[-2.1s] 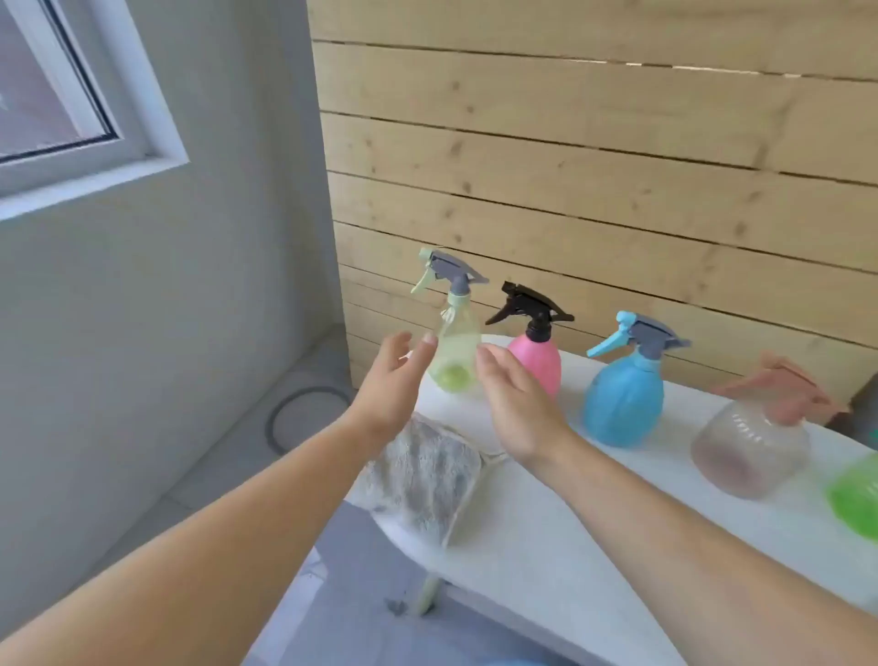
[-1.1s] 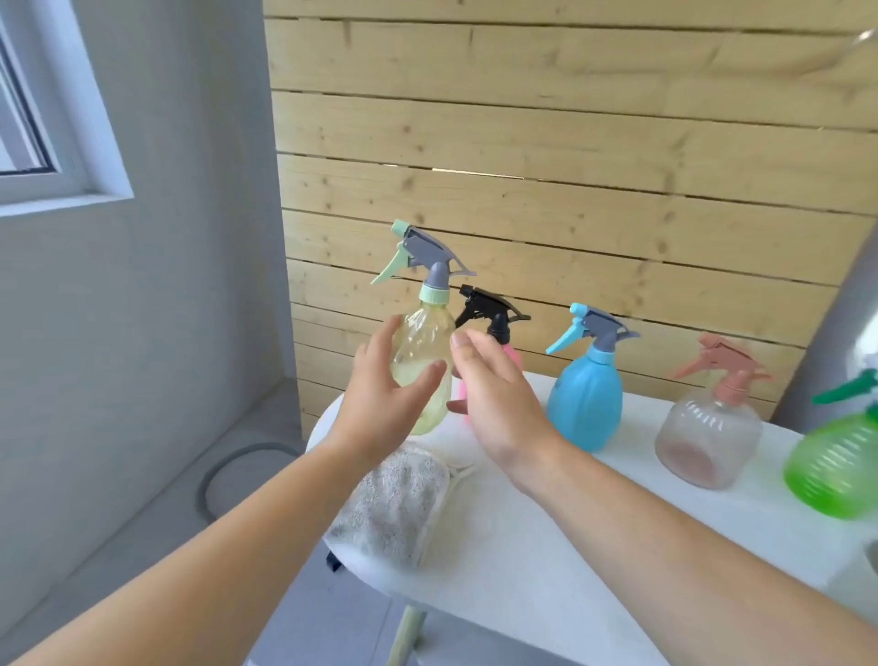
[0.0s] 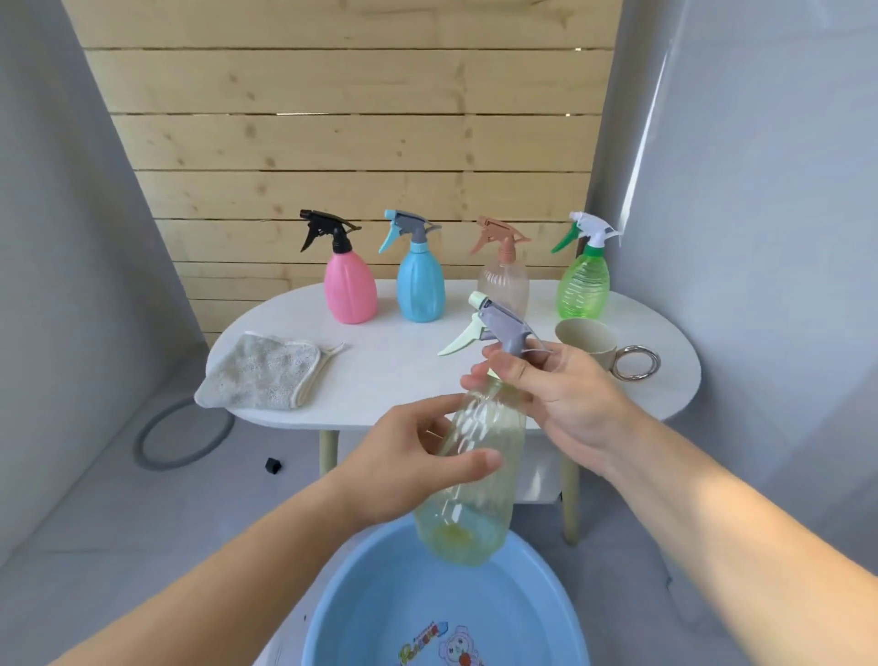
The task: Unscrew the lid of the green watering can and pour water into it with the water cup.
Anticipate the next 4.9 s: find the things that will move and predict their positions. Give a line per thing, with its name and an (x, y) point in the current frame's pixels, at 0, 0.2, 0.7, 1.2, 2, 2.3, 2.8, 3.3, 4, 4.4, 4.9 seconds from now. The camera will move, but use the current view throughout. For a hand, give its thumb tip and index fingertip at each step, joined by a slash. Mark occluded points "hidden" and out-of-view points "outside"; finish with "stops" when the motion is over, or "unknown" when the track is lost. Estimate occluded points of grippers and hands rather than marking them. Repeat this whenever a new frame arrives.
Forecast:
pale green translucent bottle: (475, 474) (469, 486) (445, 487) (434, 505) (394, 521) (404, 526) (410, 520) (472, 524) (450, 568) (415, 627) outside
grey and pale green spray nozzle: (497, 327) (497, 318) (483, 334) (484, 355) (563, 288) (494, 358) (469, 364) stops
cream cup with metal ring handle: (587, 342) (587, 342) (587, 342) (587, 342) (587, 342) (587, 342) (587, 342) (587, 342) (554, 485) (490, 595) (438, 600)
left hand: (502, 453)/(499, 416) (475, 435)/(496, 445) (454, 443)/(479, 431) (460, 446)/(460, 452) (413, 458)/(399, 477) (435, 468)/(413, 481) (436, 466)/(418, 475) (495, 474)/(478, 472) (472, 530)/(467, 514) (437, 587)/(424, 569) outside/(417, 656)
right hand: (490, 358)/(482, 359) (499, 345)/(477, 350) (489, 368)/(474, 357) (476, 391)/(461, 353) (526, 297)/(549, 296) (470, 354)/(507, 341) (467, 359)/(484, 364) (647, 352)/(647, 349) (602, 449)/(608, 469) (510, 558)/(518, 581) (475, 617)/(490, 628)

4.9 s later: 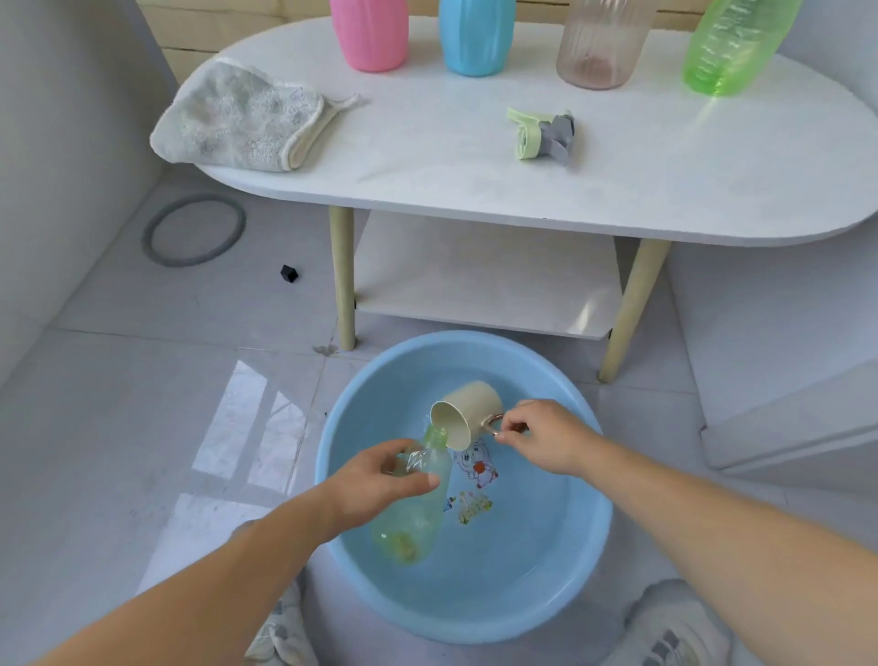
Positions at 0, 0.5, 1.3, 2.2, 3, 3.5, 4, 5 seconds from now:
pale green translucent bottle: (414, 500) (411, 497) (411, 492) (428, 458) (430, 449) stops
cream cup with metal ring handle: (466, 415) (471, 408) (470, 411) (484, 384) (464, 376) (462, 374) (465, 357) (451, 335)
left hand: (441, 485)/(434, 460) (432, 474)/(428, 457) (435, 470)/(427, 456) (455, 455)/(438, 406) (455, 445)/(438, 398) stops
right hand: (498, 435)/(512, 446) (505, 430)/(519, 444) (501, 431)/(514, 447) (578, 371)/(571, 398) (558, 360)/(558, 389) (556, 359)/(553, 384) (558, 357)/(551, 379) (547, 365)/(553, 366)

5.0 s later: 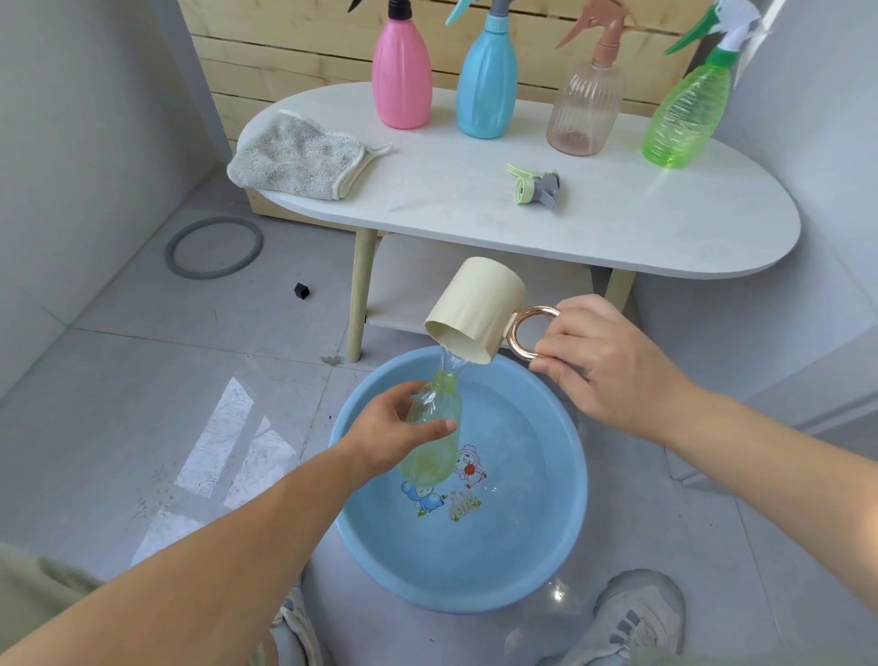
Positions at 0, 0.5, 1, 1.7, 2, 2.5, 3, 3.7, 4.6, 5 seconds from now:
pale green translucent bottle: (432, 431) (430, 439) (429, 448) (418, 449) (419, 448) (421, 438) (430, 428) stops
cream cup with metal ring handle: (476, 310) (480, 348) (478, 414) (469, 410) (468, 410) (462, 366) (474, 343) (475, 342) (472, 334) (472, 328)
left hand: (456, 424)/(440, 391) (453, 430)/(440, 400) (447, 443)/(440, 419) (434, 446)/(428, 422) (435, 446)/(429, 421) (441, 433)/(431, 406) (452, 425)/(437, 389) stops
right hand: (537, 353)/(541, 356) (523, 362)/(520, 378) (501, 417)/(523, 437) (492, 423)/(493, 436) (493, 420)/(500, 437) (508, 375)/(505, 387) (532, 354)/(533, 374) (531, 353)/(529, 364) stops

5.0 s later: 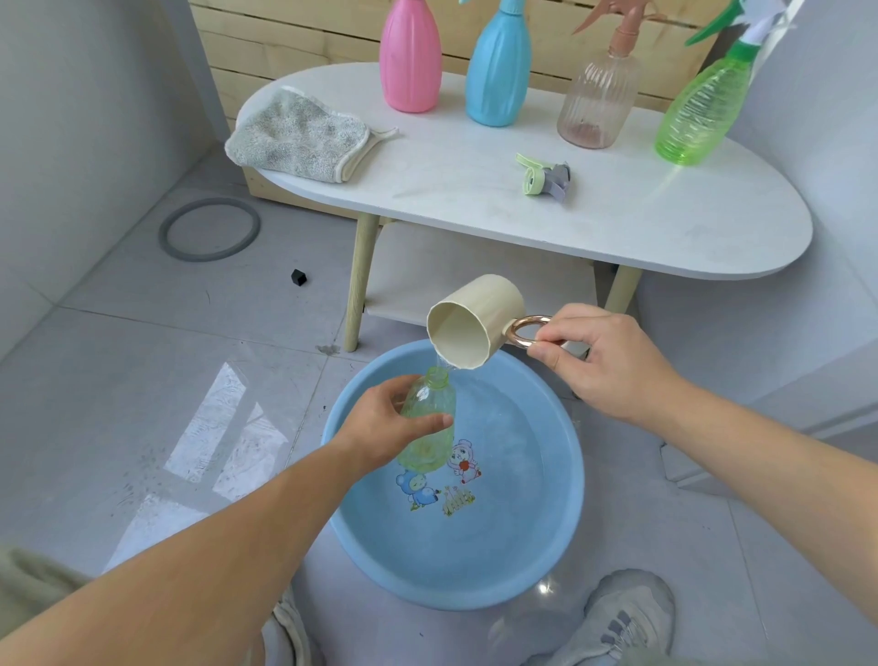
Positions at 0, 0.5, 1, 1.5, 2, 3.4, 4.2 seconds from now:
pale green translucent bottle: (428, 422) (428, 422) (428, 422) (425, 426) (424, 439) (420, 437) (438, 425)
cream cup with metal ring handle: (476, 321) (472, 315) (467, 313) (469, 329) (467, 398) (464, 400) (483, 329)
left hand: (451, 419)/(440, 384) (452, 420)/(440, 387) (452, 418)/(439, 383) (449, 423)/(433, 387) (444, 441)/(433, 407) (438, 442)/(430, 407) (459, 429)/(448, 392)
right hand: (534, 347)/(531, 357) (530, 349)/(531, 352) (526, 353)/(531, 356) (516, 351)/(516, 365) (493, 413)/(497, 428) (495, 411)/(503, 432) (552, 342)/(544, 364)

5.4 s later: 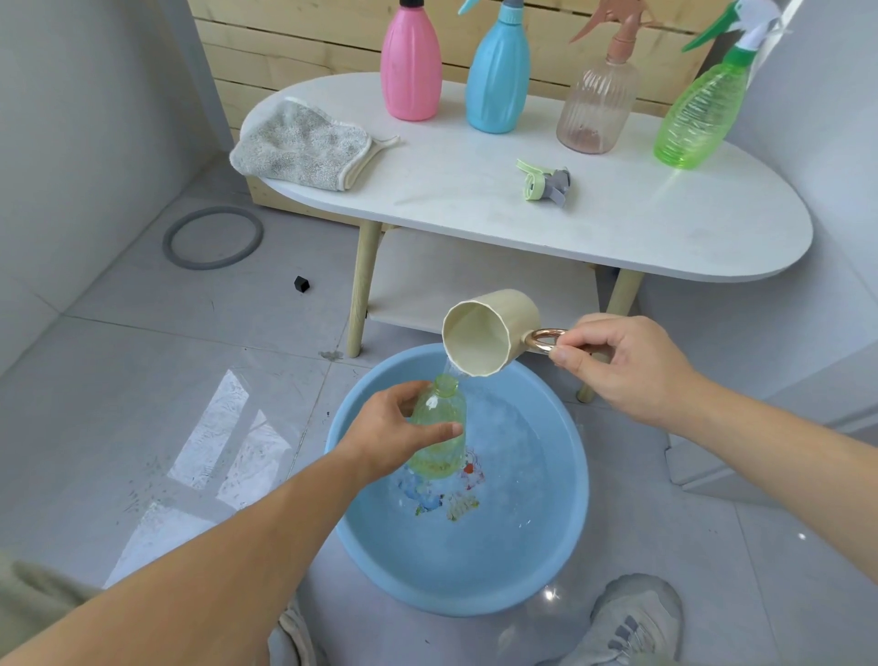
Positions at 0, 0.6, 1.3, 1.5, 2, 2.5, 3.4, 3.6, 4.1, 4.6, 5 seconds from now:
cream cup with metal ring handle: (490, 332) (489, 327) (486, 325) (485, 324) (480, 322) (470, 322) (487, 406) (484, 414) (483, 353) (482, 332) (471, 336)
right hand: (550, 352)/(551, 360) (550, 352)/(547, 361) (546, 356)/(550, 365) (544, 357)/(549, 366) (543, 358)/(549, 363) (533, 366)/(538, 367) (509, 431)/(526, 447) (506, 438)/(521, 454) (520, 375)/(522, 392) (543, 361)/(544, 376) (532, 370)/(534, 380)

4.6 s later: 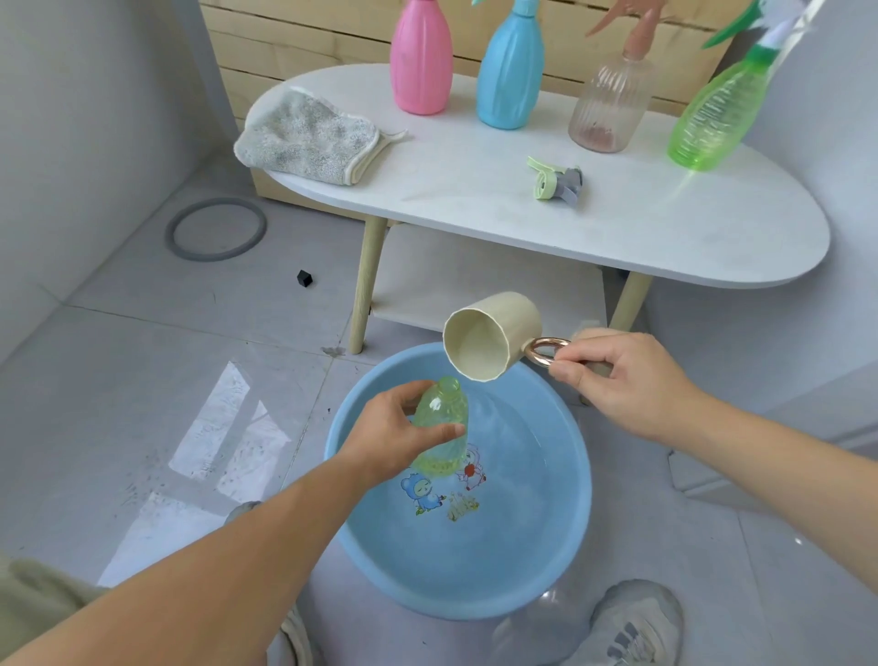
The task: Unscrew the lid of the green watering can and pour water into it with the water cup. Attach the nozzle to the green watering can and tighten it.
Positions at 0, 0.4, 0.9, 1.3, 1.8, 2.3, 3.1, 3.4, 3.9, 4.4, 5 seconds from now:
pale green translucent bottle: (440, 428) (442, 429) (440, 428) (444, 428) (447, 419) (506, 327) (556, 171) (555, 171) (526, 124) (507, 113) (507, 115)
grey and pale green spray nozzle: (558, 184) (558, 184) (558, 184) (558, 184) (558, 184) (558, 184) (558, 184) (558, 184) (558, 184) (540, 164) (565, 144)
cream cup with metal ring handle: (491, 336) (479, 340) (475, 332) (480, 325) (494, 325) (670, 175) (707, 189) (716, 176) stops
left hand: (465, 429)/(452, 393) (467, 430)/(455, 395) (465, 430)/(453, 394) (466, 431)/(452, 390) (467, 421)/(455, 383) (525, 327)/(520, 281) (580, 160)/(578, 115) (586, 153)/(578, 119) (555, 123)/(548, 73) (540, 104)/(528, 61) (528, 112)/(522, 44)
right hand: (552, 366)/(552, 381) (540, 375)/(542, 385) (537, 371)/(536, 380) (544, 370)/(548, 371) (560, 344)/(558, 357) (771, 171)/(743, 191) (784, 183)/(755, 192) (797, 169)/(772, 184) (583, 117)/(578, 129) (525, 168)/(541, 174) (570, 112)/(569, 130)

